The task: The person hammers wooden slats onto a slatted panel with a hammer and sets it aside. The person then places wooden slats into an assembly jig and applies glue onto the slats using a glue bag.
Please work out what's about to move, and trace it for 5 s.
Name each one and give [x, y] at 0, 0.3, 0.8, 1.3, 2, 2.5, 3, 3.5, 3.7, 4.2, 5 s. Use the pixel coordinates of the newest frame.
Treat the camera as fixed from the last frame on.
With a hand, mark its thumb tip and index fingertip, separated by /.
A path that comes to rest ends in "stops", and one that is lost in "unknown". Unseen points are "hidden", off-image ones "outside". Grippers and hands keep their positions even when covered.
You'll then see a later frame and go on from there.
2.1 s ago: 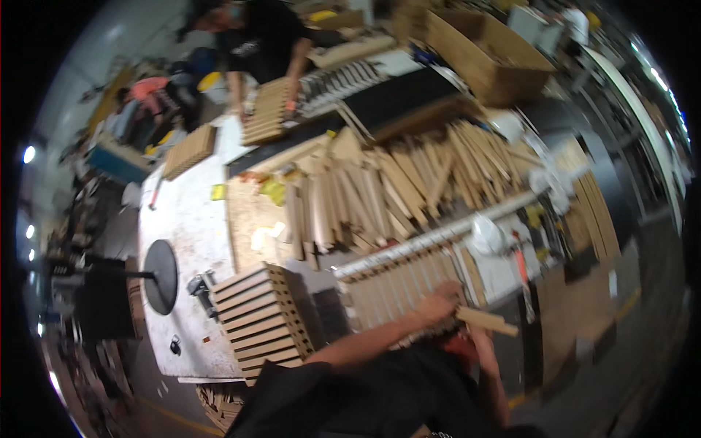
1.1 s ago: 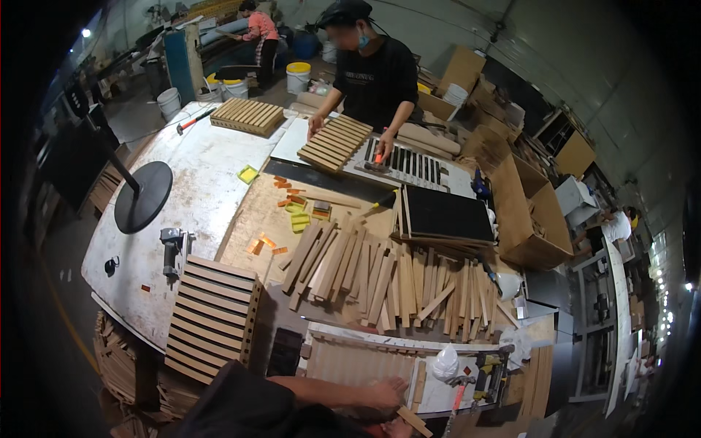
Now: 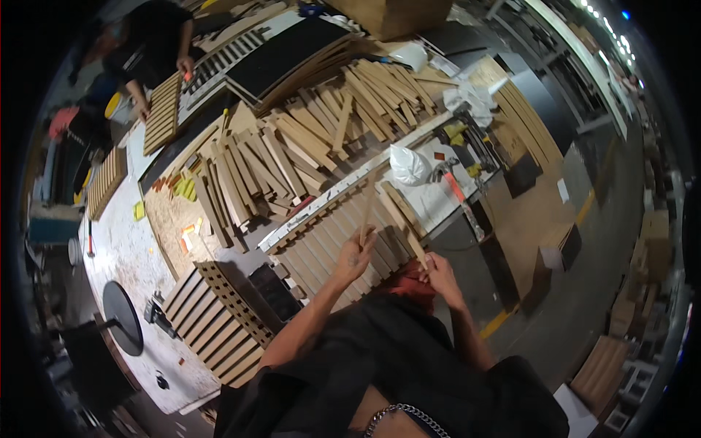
wooden slat: [367, 210] [433, 262] [431, 253] [435, 248] [430, 232] hidden hidden hidden hidden hidden hidden
left hand: [376, 239]/[378, 236] [386, 271]/[397, 250] [388, 254]/[401, 227] [392, 247]/[401, 222] [397, 237]/[398, 217] [285, 209]/[262, 203] [333, 326]/[341, 322] [312, 328]/[347, 318] [321, 319]/[359, 311] [332, 314]/[361, 310] [324, 311]/[363, 307]
right hand: [428, 256]/[422, 266] [433, 257]/[427, 266] [426, 257]/[428, 254] [430, 254]/[427, 254] [429, 245]/[430, 260] [427, 245]/[425, 259] [437, 237]/[435, 251] [429, 244]/[427, 257] [406, 261]/[402, 278] [391, 265]/[392, 282] [395, 266]/[389, 286]

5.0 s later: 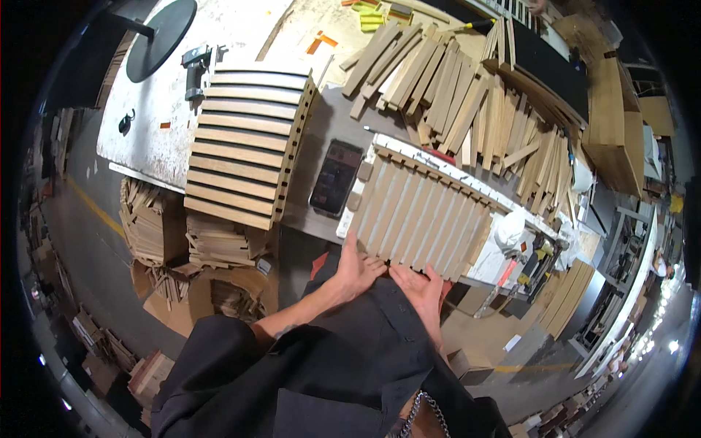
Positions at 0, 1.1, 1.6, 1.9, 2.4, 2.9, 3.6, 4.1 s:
white glue bag: [509, 230] [509, 230] [510, 221] [511, 230] [511, 230] [511, 230] [528, 244] [553, 330]
left hand: [348, 231]/[368, 257] [305, 226]/[326, 240] [361, 266]/[367, 259] [320, 288]/[331, 280] [309, 300]/[316, 289] [356, 299]/[363, 293] [384, 302]/[386, 297] [497, 326]/[497, 299]
right hand: [427, 262]/[400, 266] [447, 271]/[434, 270] [485, 220]/[516, 226] [510, 243]/[535, 245] [511, 265]/[527, 260] [496, 250]/[520, 244] [533, 261]/[532, 242] [580, 333]/[576, 306]

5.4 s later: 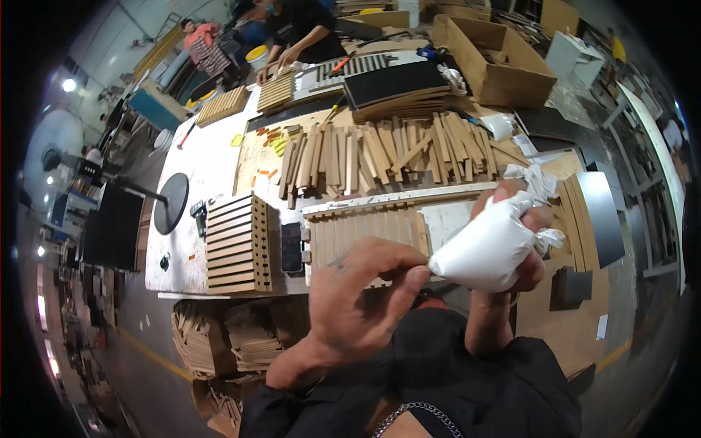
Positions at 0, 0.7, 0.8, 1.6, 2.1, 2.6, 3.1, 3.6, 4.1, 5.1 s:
white glue bag: [487, 247] [395, 221] [379, 225] [335, 227] [334, 228] [333, 232] [334, 245] [331, 261] [331, 279] [341, 225]
left hand: [422, 275]/[418, 263] [291, 270]/[295, 281] [289, 286]/[295, 299] [284, 275]/[280, 266] stops
right hand: [528, 255]/[522, 223] [426, 214]/[385, 187] [404, 216]/[372, 194] [336, 225]/[342, 217] [336, 224]/[342, 218] [334, 229]/[340, 223] [336, 242]/[340, 236] [334, 261]/[336, 254] [334, 279]/[337, 271] [342, 216]/[349, 213]

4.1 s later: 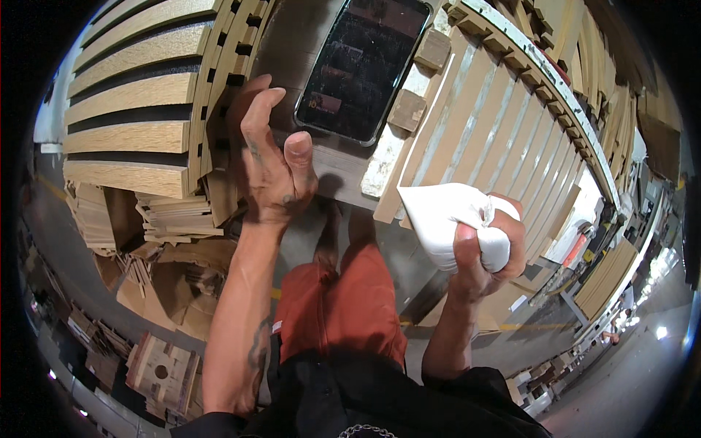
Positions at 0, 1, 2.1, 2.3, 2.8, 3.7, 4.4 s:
white glue bag: [451, 223] [530, 108] [498, 181] [490, 196] [465, 243] [518, 89] [513, 86]
left hand: [313, 138]/[274, 86] [293, 140]/[271, 94] [296, 142]/[269, 89] [296, 142]/[266, 87] [293, 132]/[269, 88] stops
right hand: [459, 229]/[481, 219] [556, 105]/[560, 106] [529, 186]/[526, 175] [517, 201]/[520, 192] [487, 250]/[496, 239] [553, 86]/[552, 85] [542, 78]/[544, 77]

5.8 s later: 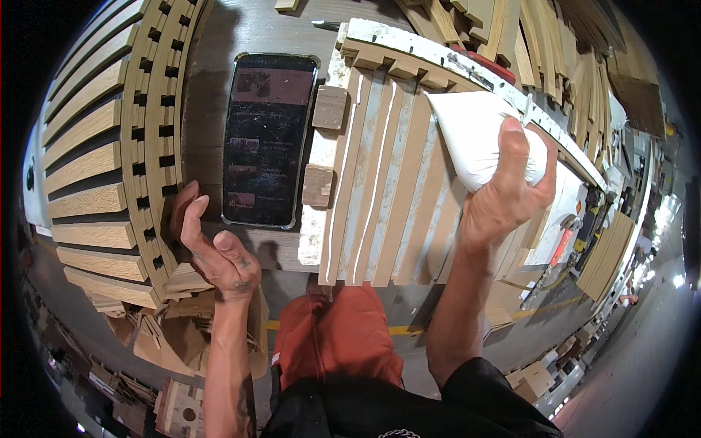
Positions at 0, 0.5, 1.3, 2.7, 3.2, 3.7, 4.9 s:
white glue bag: [482, 137] [474, 168] [449, 262] [496, 148] [492, 169] [480, 214] [447, 301]
right hand: [512, 125]/[514, 126] [509, 155]/[510, 153] [473, 261]/[480, 251] [529, 142]/[528, 141] [532, 162]/[531, 161] [496, 210]/[516, 201] [472, 297]/[472, 288]

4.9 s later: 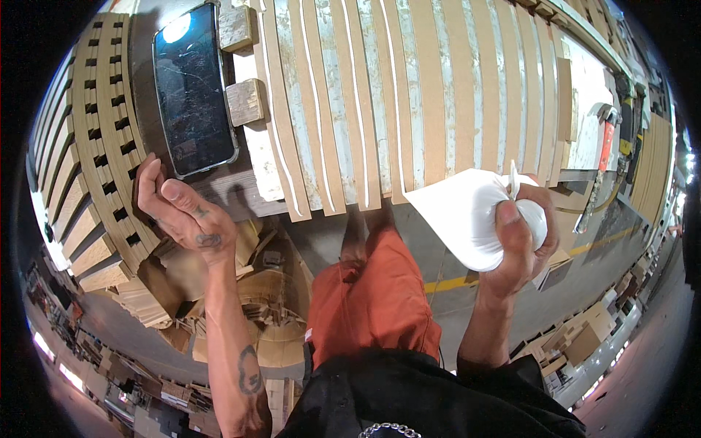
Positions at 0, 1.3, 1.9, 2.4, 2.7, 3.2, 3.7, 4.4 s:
white glue bag: [471, 217] [493, 7] [509, 79] [515, 162] [505, 198] [500, 215] [518, 38] [510, 23]
right hand: [505, 204]/[504, 195] outside [555, 67]/[539, 69] [549, 151]/[549, 149] [532, 188]/[533, 185] [526, 207]/[528, 199] [561, 32]/[545, 27] [551, 12]/[538, 11]

